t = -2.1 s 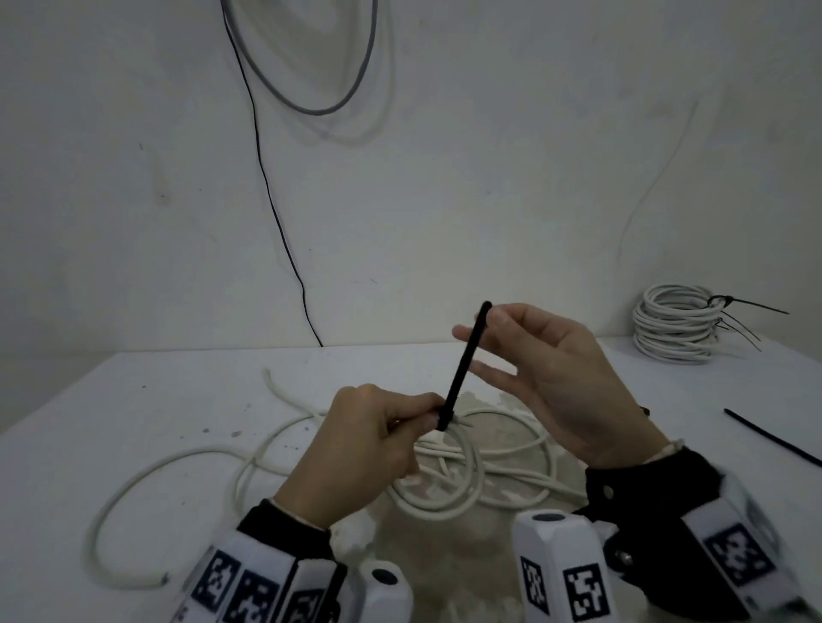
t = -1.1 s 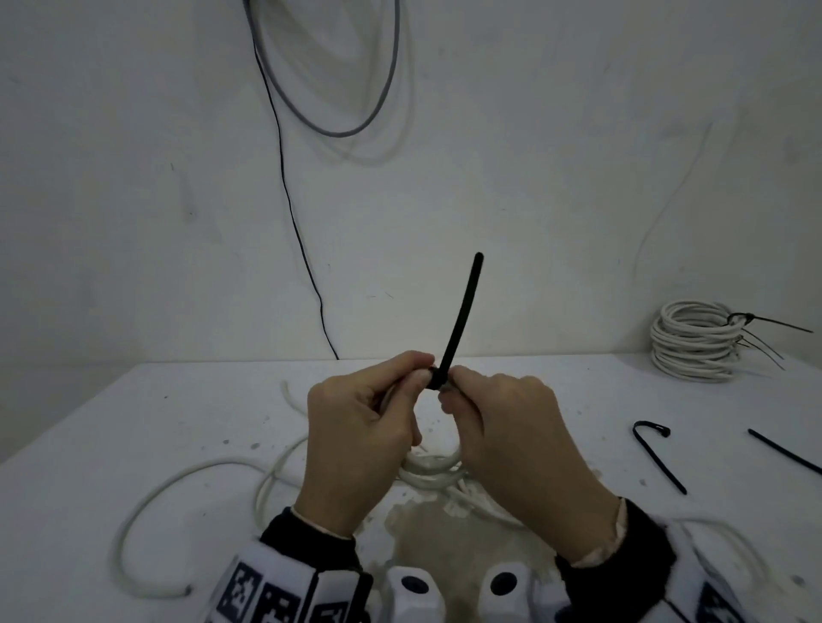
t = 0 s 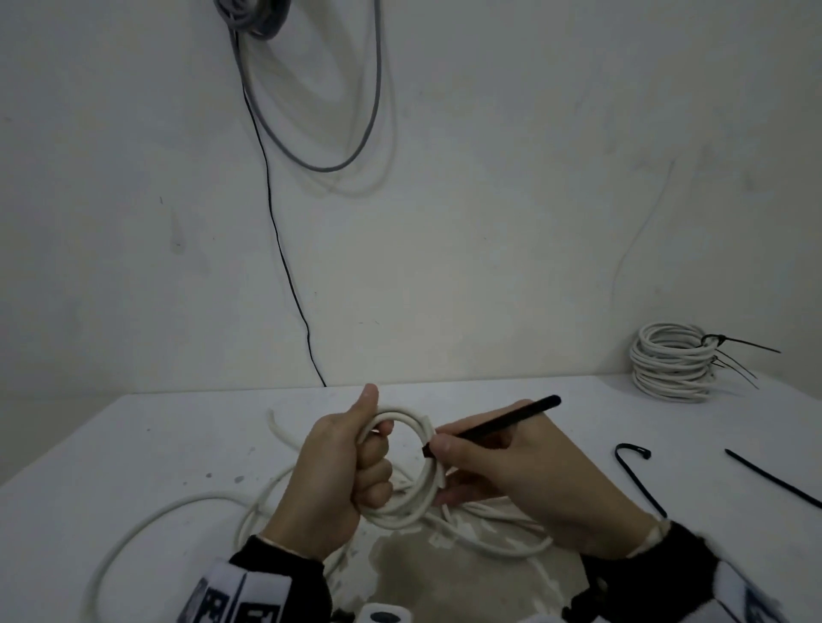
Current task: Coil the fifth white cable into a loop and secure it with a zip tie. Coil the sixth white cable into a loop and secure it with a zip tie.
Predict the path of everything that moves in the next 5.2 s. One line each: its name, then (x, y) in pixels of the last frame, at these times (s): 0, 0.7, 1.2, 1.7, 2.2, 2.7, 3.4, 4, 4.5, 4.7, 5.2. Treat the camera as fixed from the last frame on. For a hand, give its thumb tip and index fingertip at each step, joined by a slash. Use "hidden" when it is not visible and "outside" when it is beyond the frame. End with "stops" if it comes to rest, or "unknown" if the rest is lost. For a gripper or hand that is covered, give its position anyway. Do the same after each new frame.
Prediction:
small white cable coil with black zip tie: (399, 468) hidden hidden (591, 390) stops
long white cable: (475, 520) (475, 520) (475, 520) (475, 520) (358, 469) (380, 383) (398, 353) (314, 449) (354, 481) (405, 438) (376, 428)

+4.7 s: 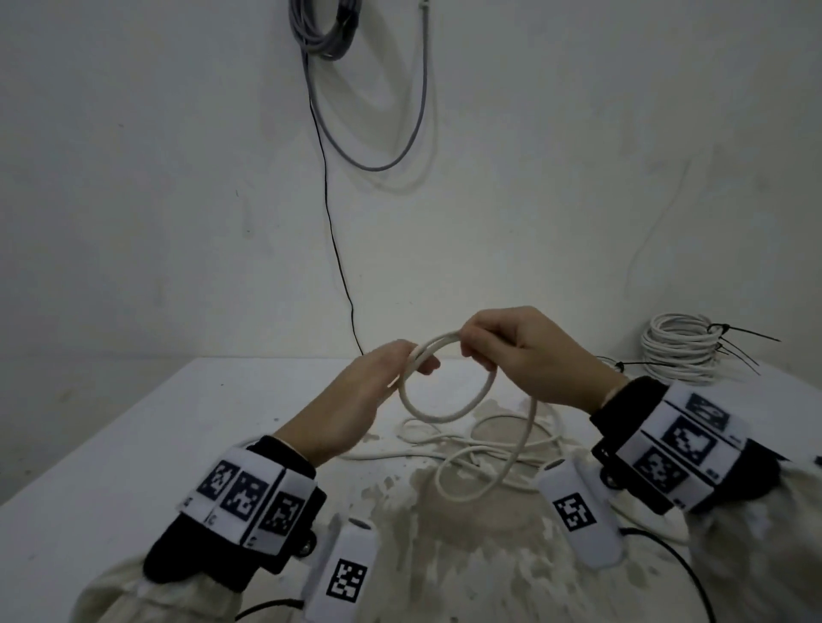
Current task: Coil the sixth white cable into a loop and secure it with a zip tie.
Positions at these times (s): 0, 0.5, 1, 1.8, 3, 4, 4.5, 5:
long white cable: (447, 378) (426, 369) (429, 392) (435, 394) (337, 325) (346, 299) (427, 344) (366, 339)
left hand: (407, 336)/(439, 369) (395, 331)/(419, 347) (400, 370)/(449, 357) (400, 350)/(425, 403) (274, 294)/(306, 288) (392, 304)/(385, 275) (399, 343)/(397, 379) (318, 287)/(345, 310)
right hand: (459, 327)/(467, 360) (442, 316)/(423, 343) (432, 334)/(412, 329) (429, 337)/(439, 364) (415, 413)/(389, 382) (405, 430)/(409, 429) (452, 330)/(440, 338) (427, 401)/(412, 405)

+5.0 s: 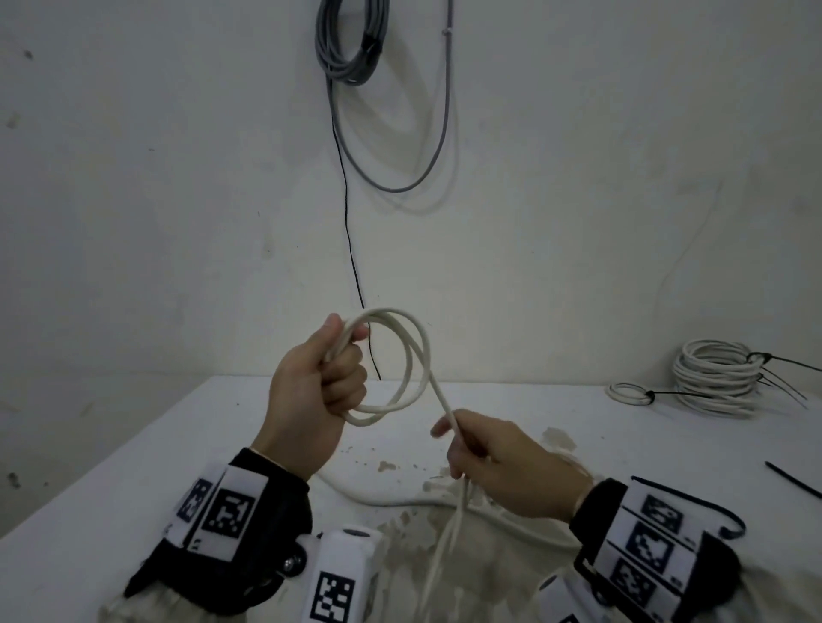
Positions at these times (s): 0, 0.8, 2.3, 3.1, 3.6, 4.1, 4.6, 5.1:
long white cable: (384, 365) (359, 380) (413, 429) (423, 399) (440, 391) (372, 328) (348, 309) (313, 349)
left hand: (338, 316)/(365, 340) (322, 338)/(338, 345) (415, 351)/(414, 392) (395, 325)/(426, 361) (399, 346)/(430, 382) (326, 289)/(335, 306) (309, 268)/(321, 288) (282, 300)/(304, 326)
right hand: (448, 435)/(432, 439) (390, 374)/(371, 397) (421, 349)/(417, 366) (426, 328)/(450, 365) (447, 321)/(453, 351) (446, 402)/(442, 412) (468, 141)/(456, 138) (440, 272)/(436, 288)

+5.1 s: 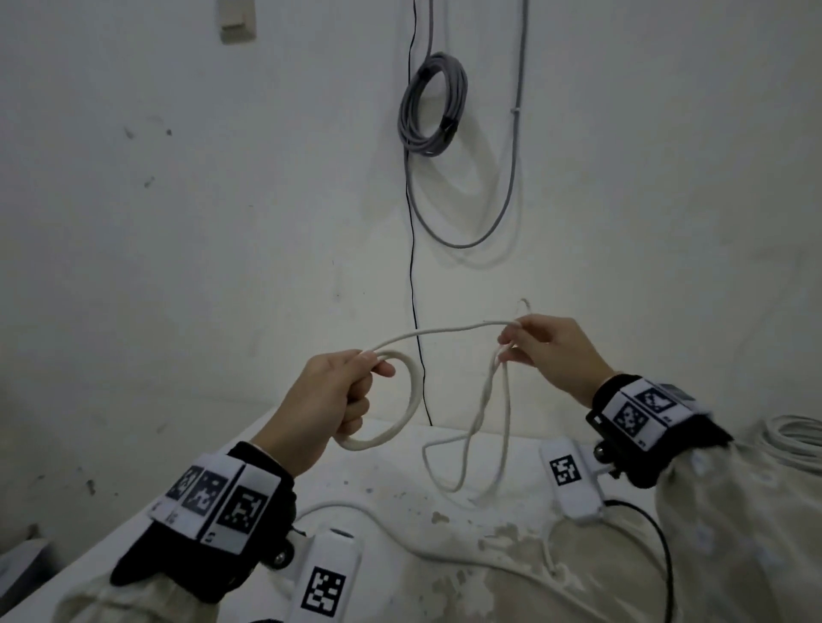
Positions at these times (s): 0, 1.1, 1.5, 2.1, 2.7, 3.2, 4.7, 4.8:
long white cable: (389, 396) (410, 389) (429, 436) (432, 466) (385, 462) (337, 445) (291, 449) (305, 447)
left hand: (369, 350)/(388, 375) (436, 393)/(442, 407) (459, 422)/(445, 436) (447, 452)/(429, 442) (398, 444)/(379, 437) (357, 438)/(353, 443) (302, 431)/(257, 447) (318, 428)/(272, 441)
right hand: (507, 329)/(504, 344) (445, 451)/(446, 466) (460, 433)/(469, 426) (461, 473)/(443, 474) (503, 397)/(523, 411) (552, 387)/(554, 397) (569, 328)/(557, 335) (548, 324)/(538, 323)

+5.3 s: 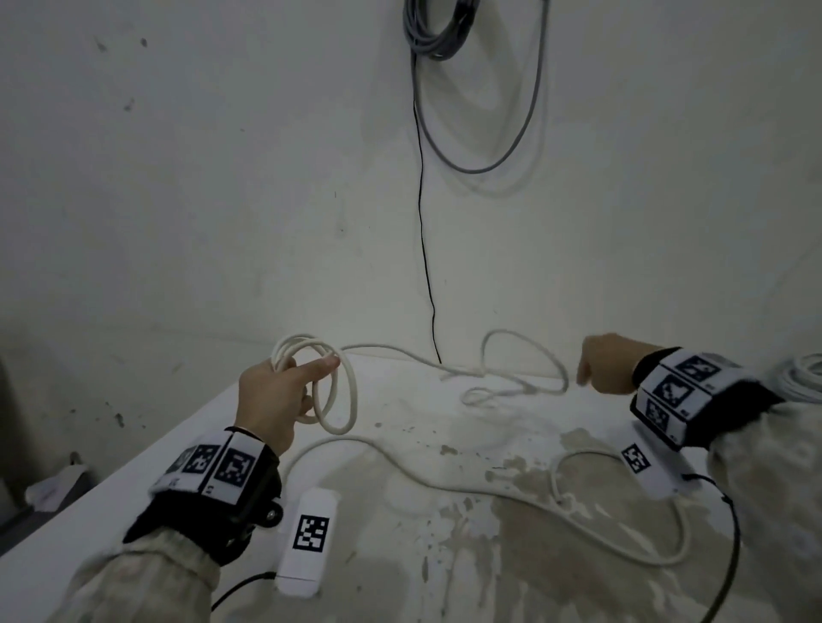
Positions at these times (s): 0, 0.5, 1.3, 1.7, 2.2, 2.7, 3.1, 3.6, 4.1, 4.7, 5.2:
long white cable: (319, 382) (379, 389) (388, 421) (445, 384) (465, 347) (409, 297) (413, 302) (406, 326) (435, 400) (435, 406) (468, 433)
left hand: (334, 358)/(284, 372) (405, 368)/(375, 373) (407, 363)/(370, 391) (430, 317)/(416, 352) (435, 299)/(475, 313) (382, 262)/(421, 253) (468, 337)/(458, 315) (462, 350)/(445, 360) (437, 375)/(384, 406) (426, 352)/(401, 383) (454, 361)/(445, 406)
right hand: (592, 375)/(578, 380) (421, 372)/(416, 394) (576, 377)/(565, 345) (468, 376)/(448, 354) (495, 328)/(479, 328) (469, 405)/(439, 397) (460, 375)/(443, 366) (454, 382)/(455, 402) (527, 386)/(517, 377) (488, 398)/(491, 404) (504, 371)/(486, 372)

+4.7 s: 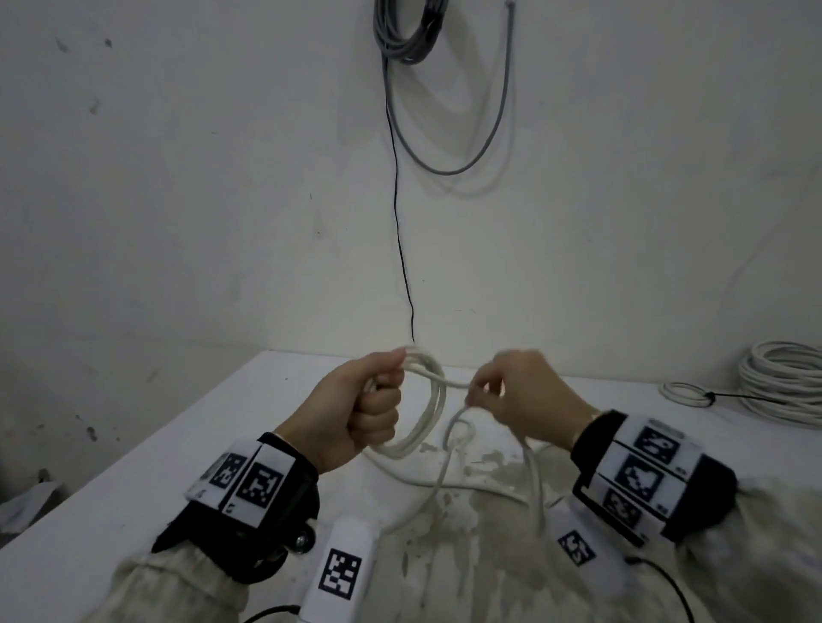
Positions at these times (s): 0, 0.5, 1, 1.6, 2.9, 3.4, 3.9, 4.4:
long white cable: (410, 403) (440, 428) (458, 424) (480, 417) (384, 329) (329, 279) (363, 350) (393, 355)
left hand: (398, 350)/(373, 382) (426, 359)/(417, 402) (438, 370)/(457, 391) (451, 373)/(423, 388) (328, 265)/(344, 301) (253, 211)/(270, 246) (328, 282)/(307, 319) (373, 303)/(348, 346)
right hand: (462, 394)/(466, 400) (477, 367)/(460, 369) (469, 380)/(456, 347) (489, 368)/(474, 350) (489, 427)/(471, 424) (526, 239)/(470, 204) (469, 256)/(485, 285) (396, 346)/(386, 284)

